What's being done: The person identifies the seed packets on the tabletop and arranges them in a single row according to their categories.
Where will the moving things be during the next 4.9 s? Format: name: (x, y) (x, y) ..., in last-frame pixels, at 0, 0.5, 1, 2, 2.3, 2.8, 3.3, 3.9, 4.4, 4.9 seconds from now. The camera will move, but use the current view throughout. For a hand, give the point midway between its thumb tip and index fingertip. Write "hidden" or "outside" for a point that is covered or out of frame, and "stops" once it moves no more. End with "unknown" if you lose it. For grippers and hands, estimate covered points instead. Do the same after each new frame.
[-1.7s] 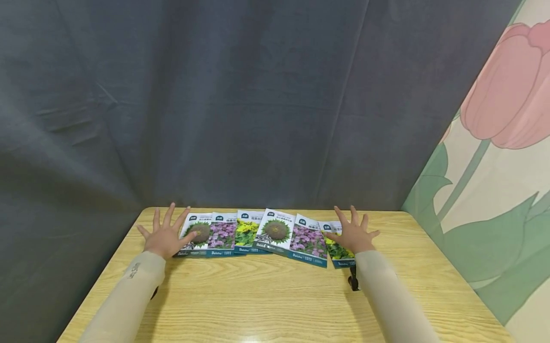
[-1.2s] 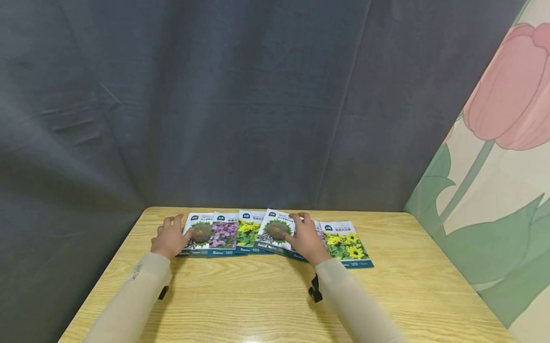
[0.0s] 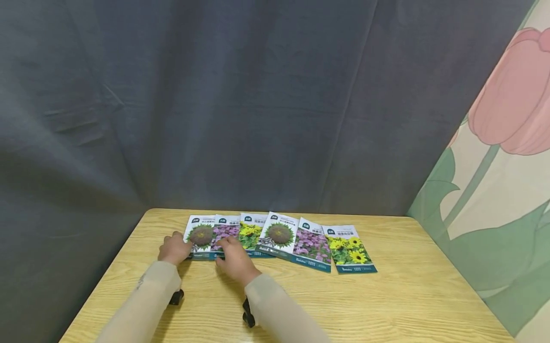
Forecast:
white sunflower seed packet: (200, 236) (200, 236) (199, 236) (190, 231) (192, 234) (195, 240) (198, 252) (199, 266) (195, 277) (188, 290)

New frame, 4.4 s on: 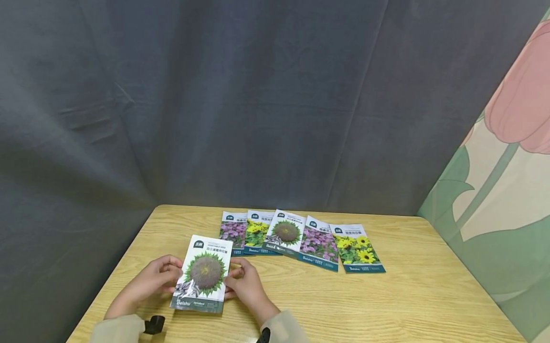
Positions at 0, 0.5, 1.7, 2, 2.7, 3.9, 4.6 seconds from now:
white sunflower seed packet: (203, 272) (196, 285) (192, 298) stops
left hand: (190, 270) (183, 279) (179, 292) (178, 294) (178, 289) (179, 287) (191, 274)
right hand: (232, 270) (225, 280) (221, 289) stops

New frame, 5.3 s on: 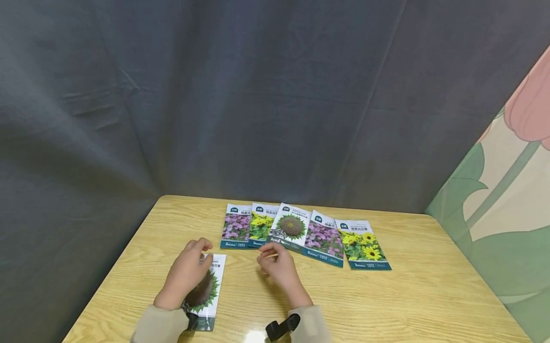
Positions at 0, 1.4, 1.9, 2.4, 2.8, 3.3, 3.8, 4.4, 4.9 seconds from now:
white sunflower seed packet: (290, 227) (289, 227) (289, 227) (289, 227) (289, 227) (289, 227) (287, 225) (284, 224) (279, 226)
left hand: (218, 252) (275, 231) (279, 229) (279, 228) (278, 227) (277, 227) (274, 225) (270, 226) (265, 230)
right hand: (265, 254) (307, 241) (307, 244) (308, 244) (307, 244) (306, 243) (306, 245) (304, 248) (301, 250)

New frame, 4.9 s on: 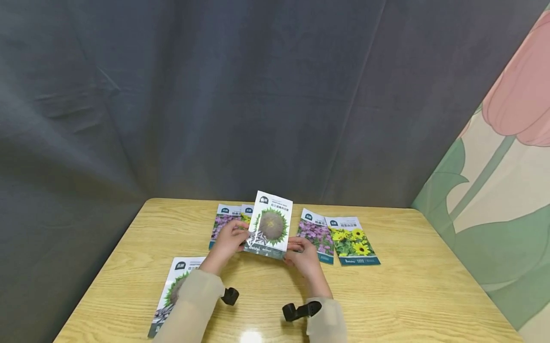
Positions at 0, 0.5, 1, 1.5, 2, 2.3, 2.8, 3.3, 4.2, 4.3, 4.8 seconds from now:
white sunflower seed packet: (269, 226) (261, 234) (254, 244) (255, 257) (249, 269) (244, 277) (238, 284) (236, 290) stops
left hand: (255, 230) (248, 236) (242, 246) (242, 256) (237, 255) (232, 254) (227, 260) (223, 267) (223, 273) stops
right hand: (292, 249) (284, 256) (278, 256) (283, 250) (276, 259) (270, 263) (266, 268) (262, 273) (261, 279) stops

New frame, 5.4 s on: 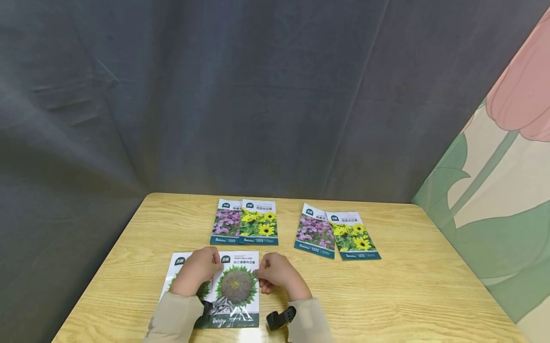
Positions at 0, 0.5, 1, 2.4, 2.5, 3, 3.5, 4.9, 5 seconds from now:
purple flower seed packet: (227, 221) (227, 221) (227, 221) (227, 221) (227, 221) (227, 222) (228, 221) (221, 211) (222, 211)
left hand: (226, 267) (226, 265) (223, 252) (214, 227) (214, 227) (218, 225) (222, 226) (219, 214) (219, 214)
right hand: (262, 275) (262, 274) (262, 272) (251, 238) (248, 237) (236, 235) stops

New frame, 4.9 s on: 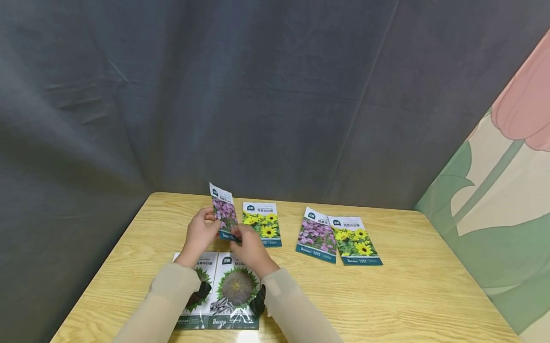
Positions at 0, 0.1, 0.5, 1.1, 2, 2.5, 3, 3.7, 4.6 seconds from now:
purple flower seed packet: (224, 212) (225, 212) (226, 210) (239, 217) (266, 244) (276, 257) (284, 272) (283, 286) (281, 290)
left hand: (222, 215) (222, 215) (222, 215) (229, 224) (251, 244) (259, 256) (269, 274) (269, 288) (265, 292)
right hand: (237, 238) (237, 238) (245, 235) (265, 232) (295, 235) (307, 236) (312, 245) (310, 262) (307, 265)

